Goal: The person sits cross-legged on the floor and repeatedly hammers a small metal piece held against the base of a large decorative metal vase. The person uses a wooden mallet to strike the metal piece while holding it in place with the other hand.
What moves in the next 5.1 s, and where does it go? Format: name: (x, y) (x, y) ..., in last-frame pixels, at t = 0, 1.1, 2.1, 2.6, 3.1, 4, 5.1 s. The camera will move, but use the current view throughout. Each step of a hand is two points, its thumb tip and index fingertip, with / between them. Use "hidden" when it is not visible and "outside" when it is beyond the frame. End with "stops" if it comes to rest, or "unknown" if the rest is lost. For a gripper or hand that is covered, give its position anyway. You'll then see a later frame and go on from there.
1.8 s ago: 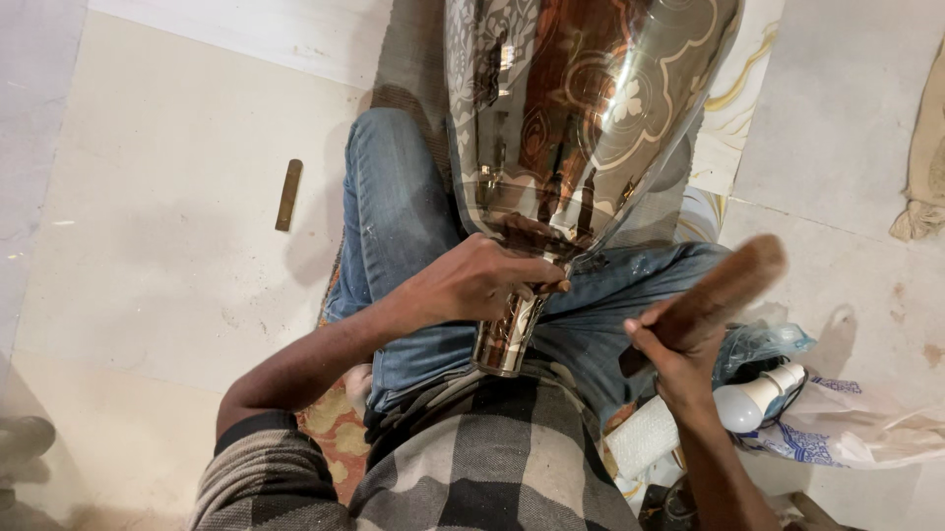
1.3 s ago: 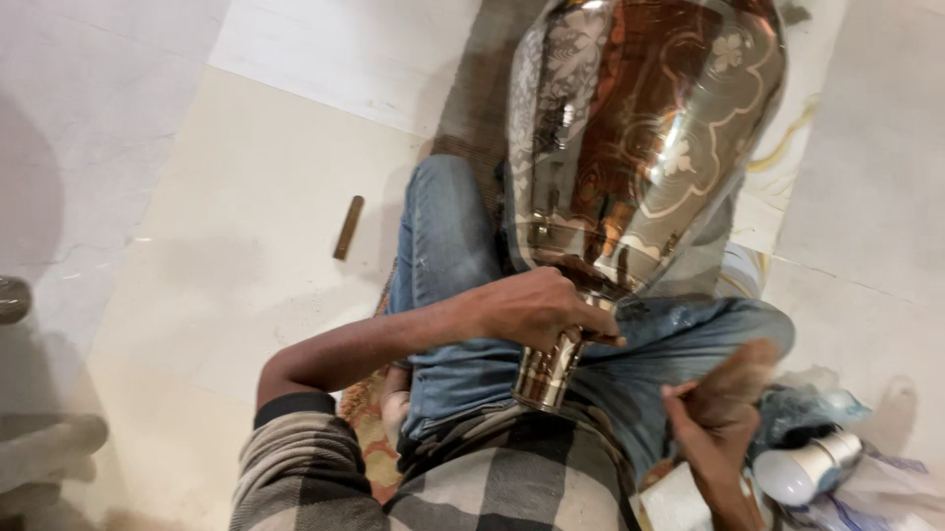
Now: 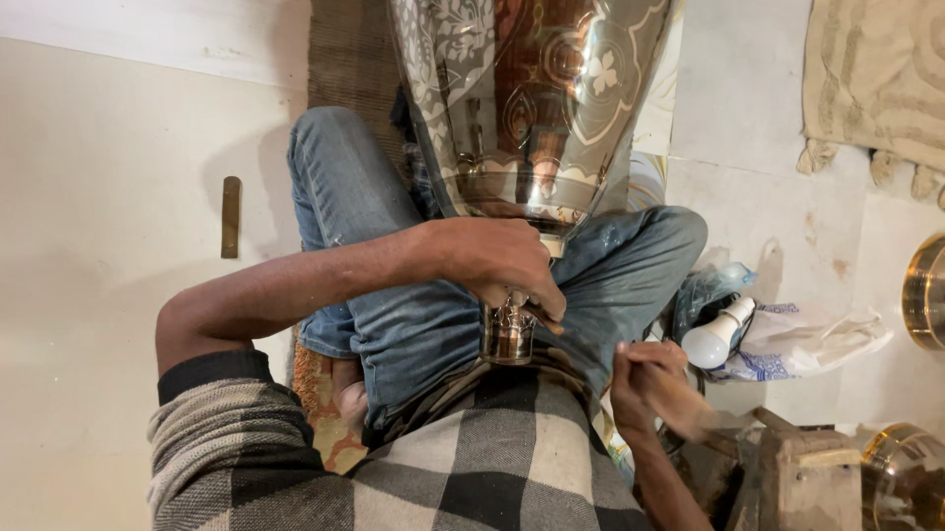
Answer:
wooden stick mallet: (682, 409) (661, 249) (628, 199) (616, 231) (647, 300) (664, 357) (655, 216)
small metal chisel: (549, 322) (520, 267) (497, 263) (545, 272) (548, 270) (551, 306) (511, 265)
left hand: (516, 300)/(556, 322) (489, 271)/(522, 257) (491, 268)/(502, 254) (507, 275)/(550, 257) (511, 287)/(550, 266) (525, 297)/(557, 296) (507, 274)/(517, 251)
right hand: (621, 345)/(627, 350) (656, 275)/(655, 257) (660, 214)/(650, 196) (621, 269)/(621, 246) (659, 318)/(663, 296) (647, 353)/(659, 341) (666, 273)/(637, 201)

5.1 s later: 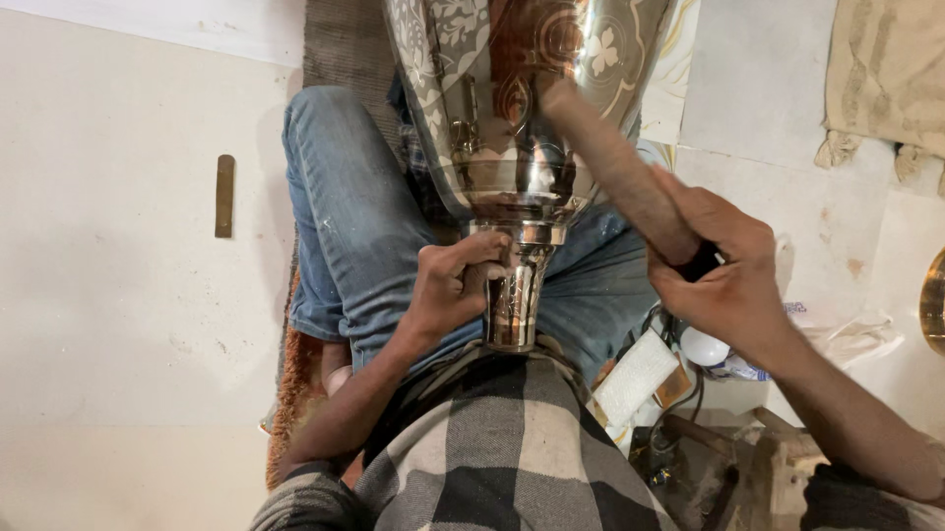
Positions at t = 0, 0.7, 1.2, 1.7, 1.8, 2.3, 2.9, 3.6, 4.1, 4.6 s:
wooden stick mallet: (650, 207) (612, 221) (659, 287) (606, 313) (606, 307) (618, 287) (641, 266) (579, 371) (577, 297) (603, 300)
small metal chisel: (502, 254) (505, 253) (520, 263) (522, 240) (524, 244) (524, 241) (529, 241) (501, 218) (515, 231) (529, 244)
left hand: (498, 263)/(508, 239) (501, 260)/(508, 240) (492, 266)/(523, 255) (513, 251)/(526, 222) (511, 247)/(528, 224) (508, 245)/(533, 227) (505, 252)/(539, 227) (500, 236)/(503, 192) (500, 250)/(525, 229) (496, 251)/(535, 239)
right hand: (660, 267)/(631, 191) (632, 269)/(610, 189) (659, 316)/(676, 259) (592, 349)/(618, 290) (588, 346)/(615, 288) (601, 327)/(633, 268) (646, 309)/(656, 244) (604, 401)/(558, 344) (584, 345)/(586, 280) (594, 341)/(612, 281)

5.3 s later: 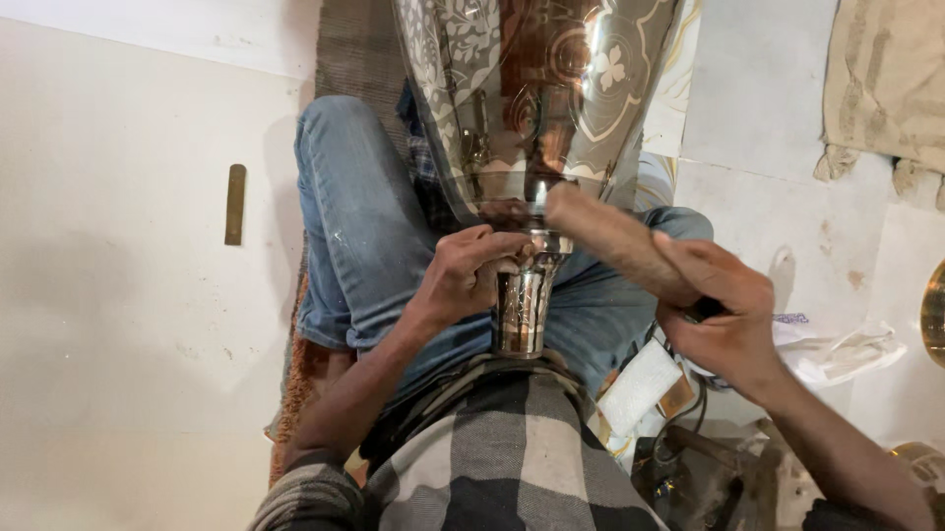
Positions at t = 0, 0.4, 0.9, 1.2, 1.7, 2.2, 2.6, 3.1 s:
wooden stick mallet: (647, 261) (650, 218) (598, 160) (594, 177) (659, 257) (633, 281) (682, 291) (706, 238)
small metal chisel: (523, 252) (495, 248) (492, 248) (503, 252) (533, 267) (539, 261) (547, 271) (522, 261)
left hand: (502, 253)/(529, 237) (495, 257)/(501, 234) (487, 263)/(483, 234) (495, 262)/(499, 235) (509, 273)/(533, 254) (505, 271)/(535, 248) (518, 282)/(547, 259) (496, 264)/(522, 251)
right hand: (670, 305)/(652, 237) (670, 249)/(611, 195) (628, 192)/(542, 150) (629, 204)/(567, 139) (654, 280)/(646, 231) (660, 321)/(635, 253) (661, 309)/(671, 272) (678, 281)/(670, 225)

